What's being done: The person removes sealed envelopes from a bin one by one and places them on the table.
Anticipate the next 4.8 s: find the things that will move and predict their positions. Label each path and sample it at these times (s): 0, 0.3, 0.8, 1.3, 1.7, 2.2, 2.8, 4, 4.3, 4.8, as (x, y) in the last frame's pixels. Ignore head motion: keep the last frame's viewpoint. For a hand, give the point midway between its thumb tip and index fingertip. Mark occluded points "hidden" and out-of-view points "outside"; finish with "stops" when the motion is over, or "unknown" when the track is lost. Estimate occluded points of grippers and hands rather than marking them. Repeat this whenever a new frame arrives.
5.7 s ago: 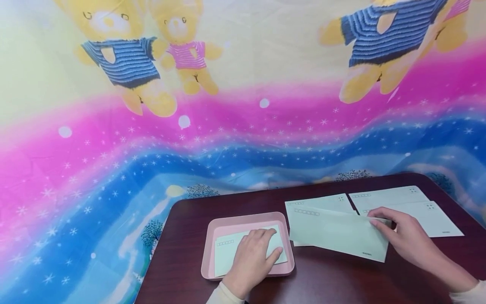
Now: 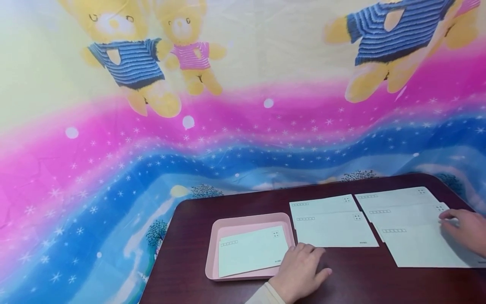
left hand: (330, 261) (327, 259) (322, 256) (313, 254) (308, 253) (302, 253) (292, 253) (280, 253) (275, 254) (268, 254)
right hand: (449, 221) (439, 220) (419, 219) (398, 224) (384, 229) (373, 238) (363, 245) (340, 248) (333, 248) (320, 250)

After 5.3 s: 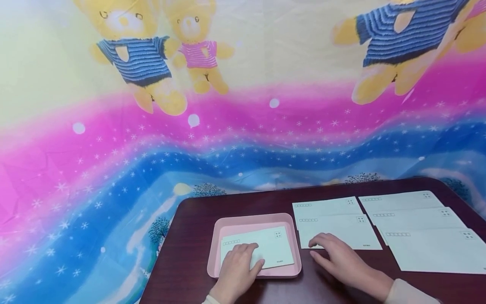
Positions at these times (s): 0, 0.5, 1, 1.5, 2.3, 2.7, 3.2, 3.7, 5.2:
pale green envelope: (255, 251) (255, 251) (255, 251) (255, 251) (255, 251) (255, 250) (257, 251) (258, 244) (261, 225)
left hand: (262, 254) (257, 250) (251, 248) (250, 248) (249, 245) (248, 245) (248, 245) (248, 245) (245, 240)
right hand: (311, 252) (295, 246) (282, 243) (273, 246) (273, 249) (272, 247) (273, 236) (274, 228) (277, 212)

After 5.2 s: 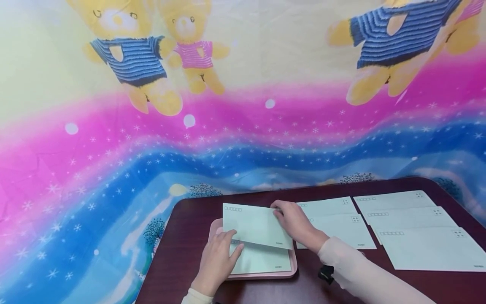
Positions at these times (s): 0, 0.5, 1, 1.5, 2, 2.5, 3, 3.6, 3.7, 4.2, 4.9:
pale green envelope: (257, 225) (260, 225) (267, 226) (277, 230) (286, 234) (295, 236) (306, 238) (320, 242) (323, 244) (334, 246) (348, 254)
left hand: (241, 240) (241, 240) (243, 239) (245, 240) (247, 242) (249, 243) (256, 245) (263, 248) (264, 249) (272, 251) (279, 254)
right hand: (273, 212) (278, 211) (287, 212) (298, 215) (307, 219) (318, 221) (331, 225) (348, 231) (351, 232) (362, 235) (374, 240)

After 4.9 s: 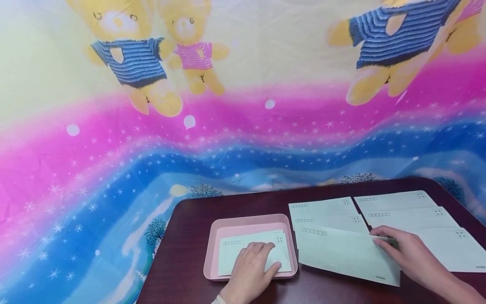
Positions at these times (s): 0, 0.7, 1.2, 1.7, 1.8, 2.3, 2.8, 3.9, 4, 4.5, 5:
left hand: (279, 255) (285, 256) (289, 255) (290, 254) (290, 253) (291, 254) (291, 254) (285, 251) (283, 251) (276, 251) (268, 252)
right hand: (375, 240) (368, 244) (364, 240) (362, 237) (361, 236) (356, 235) (355, 236) (339, 232) (337, 232) (325, 239) (311, 245)

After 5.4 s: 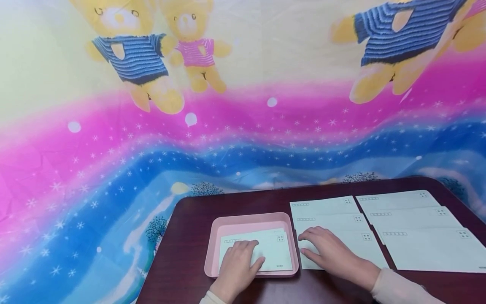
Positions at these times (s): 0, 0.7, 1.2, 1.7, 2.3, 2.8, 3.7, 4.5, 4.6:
pale green envelope: (254, 251) (254, 251) (254, 251) (254, 251) (255, 252) (255, 250) (261, 233) (266, 223) (268, 223)
left hand: (263, 251) (254, 252) (249, 250) (249, 248) (248, 246) (248, 243) (248, 242) stops
right hand: (302, 247) (280, 248) (271, 251) (269, 252) (270, 250) (270, 240) (273, 221) (286, 213) (288, 214)

